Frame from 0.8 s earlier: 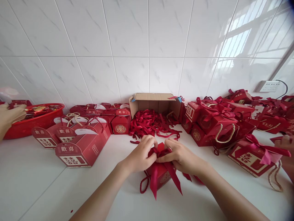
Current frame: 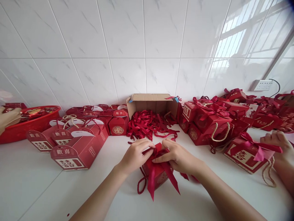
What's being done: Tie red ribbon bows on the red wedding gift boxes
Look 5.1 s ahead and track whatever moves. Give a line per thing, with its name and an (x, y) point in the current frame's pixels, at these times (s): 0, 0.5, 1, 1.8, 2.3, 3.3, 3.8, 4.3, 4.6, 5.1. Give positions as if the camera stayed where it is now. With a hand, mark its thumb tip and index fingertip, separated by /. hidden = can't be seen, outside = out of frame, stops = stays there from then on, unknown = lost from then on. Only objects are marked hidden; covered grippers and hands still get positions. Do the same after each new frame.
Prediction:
red satin ribbon bow: (158, 160) (158, 160) (158, 160) (158, 158) (158, 158) (158, 155) (160, 154) (159, 154) (160, 154) (162, 156)
left hand: (151, 148)/(155, 151) (150, 149)/(154, 152) (152, 151)/(158, 151) (147, 152)/(153, 153) (155, 154)/(151, 157) (161, 151)/(158, 153) (161, 157)/(156, 158) (160, 152)/(154, 155) (161, 156)/(158, 156) (162, 159)/(152, 159)
right hand: (164, 154)/(153, 163) (164, 154)/(153, 163) (164, 154)/(153, 163) (164, 156)/(152, 163) (164, 156)/(152, 163) (163, 151)/(161, 153) (167, 146)/(170, 150) (165, 147)/(169, 152) (166, 148)/(172, 154) (168, 145)/(173, 151)

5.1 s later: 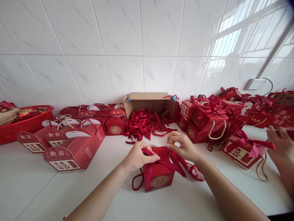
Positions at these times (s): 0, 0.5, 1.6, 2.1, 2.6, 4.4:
red hexagonal gift box with gold emblem: (158, 173) (158, 173) (201, 153) (234, 160) stops
red satin ribbon bow: (161, 155) (156, 154) (198, 133) (236, 145) stops
red gift box with rounded flaps: (72, 152) (72, 152) (72, 152) (72, 152) (72, 152) (103, 161)
long red satin ribbon: (190, 169) (190, 169) (190, 169) (190, 169) hidden (220, 127)
left hand: (161, 158)/(150, 159) (148, 138)/(147, 152) (143, 133)/(146, 141) (146, 137)/(146, 142) (149, 141)/(148, 144) (99, 166)/(101, 150)
right hand: (166, 144)/(171, 150) (169, 137)/(166, 144) (203, 132)/(200, 135) unknown

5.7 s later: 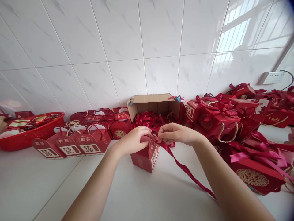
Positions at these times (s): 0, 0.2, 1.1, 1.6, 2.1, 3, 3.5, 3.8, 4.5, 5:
red gift box with rounded flaps: (145, 155) (145, 155) (145, 153) (144, 153) (146, 154) (156, 157) stops
long red satin ribbon: (180, 165) (180, 165) (173, 158) (161, 142) (163, 143) (166, 145) (166, 144) (167, 146) (159, 145) (156, 140)
left hand: (150, 141)/(154, 141) (150, 141)/(154, 141) (146, 131)/(146, 135) (138, 134)/(132, 137) (137, 143)/(138, 141) (145, 142)/(148, 136) (145, 142)/(148, 136) (145, 143)/(148, 136) (132, 141)/(131, 143) (141, 144)/(143, 139)
right hand: (158, 137)/(159, 141) (157, 137)/(158, 141) (153, 131)/(154, 135) (177, 111)/(175, 114) unknown

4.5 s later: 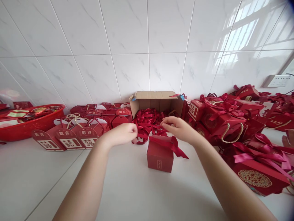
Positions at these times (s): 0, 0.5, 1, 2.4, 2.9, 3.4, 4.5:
red gift box with rounded flaps: (160, 153) (159, 154) (161, 153) (163, 156) (162, 163) stops
long red satin ribbon: (163, 141) (160, 136) (162, 138) (162, 142) (161, 146) stops
left hand: (135, 136)/(134, 138) (145, 139)/(146, 135) (146, 141)/(145, 138) (131, 111)/(136, 113) (140, 112)/(138, 107) (143, 113)/(140, 106) (132, 104)/(130, 104)
right hand: (164, 126)/(162, 129) (176, 143)/(176, 139) (186, 141)/(180, 138) (186, 117)/(185, 117) (185, 107)/(188, 109) (187, 104)/(188, 110) (191, 103)/(191, 106)

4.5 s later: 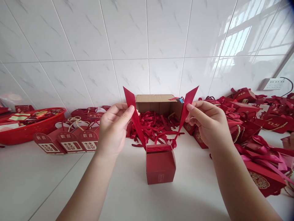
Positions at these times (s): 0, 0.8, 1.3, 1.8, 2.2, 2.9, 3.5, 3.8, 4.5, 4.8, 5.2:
red gift box with rounded flaps: (161, 165) (161, 165) (164, 173) (162, 167) (161, 168) (161, 168) (161, 168) (162, 166) stops
long red satin ribbon: (160, 148) (160, 149) (162, 153) (161, 150) (160, 150) (160, 147) (160, 141) (162, 146) (161, 155) stops
left hand: (133, 108)/(131, 108) (135, 109)/(131, 109) (134, 109)/(130, 109) (134, 109)/(131, 109) (138, 111)/(135, 110) (158, 126)/(153, 117) (153, 122)/(152, 114) (132, 141)/(132, 134) (132, 155)/(133, 154) (153, 154)/(148, 152) (155, 154)/(149, 151)
right hand: (188, 106)/(189, 110) (192, 104)/(193, 109) (195, 104)/(195, 108) (192, 105)/(194, 109) (189, 106)/(189, 109) (165, 127)/(158, 128) (172, 122)/(166, 122) (195, 141)/(204, 148) (198, 154)/(192, 149) (168, 157)/(174, 155) (166, 160)/(174, 159)

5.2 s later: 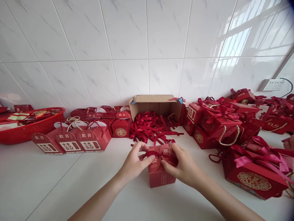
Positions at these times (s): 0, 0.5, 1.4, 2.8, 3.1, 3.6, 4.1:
red gift box with rounded flaps: (162, 167) (162, 167) (163, 174) (166, 180) (165, 179) (162, 177) (165, 182)
long red satin ribbon: (159, 155) (161, 156) (164, 164) (168, 148) (166, 149) (167, 157) (153, 166)
left hand: (154, 155)/(148, 151) (155, 156)/(152, 162) (155, 164)/(141, 165) (160, 145)/(158, 133) (161, 147)/(159, 135) (151, 159)/(143, 158) (165, 159)/(158, 174)
right hand: (164, 161)/(173, 159) (169, 155)/(179, 165) (178, 164)/(184, 171) (176, 152)/(171, 150) (166, 154)/(164, 154) (165, 156)/(163, 163) (164, 163)/(163, 166)

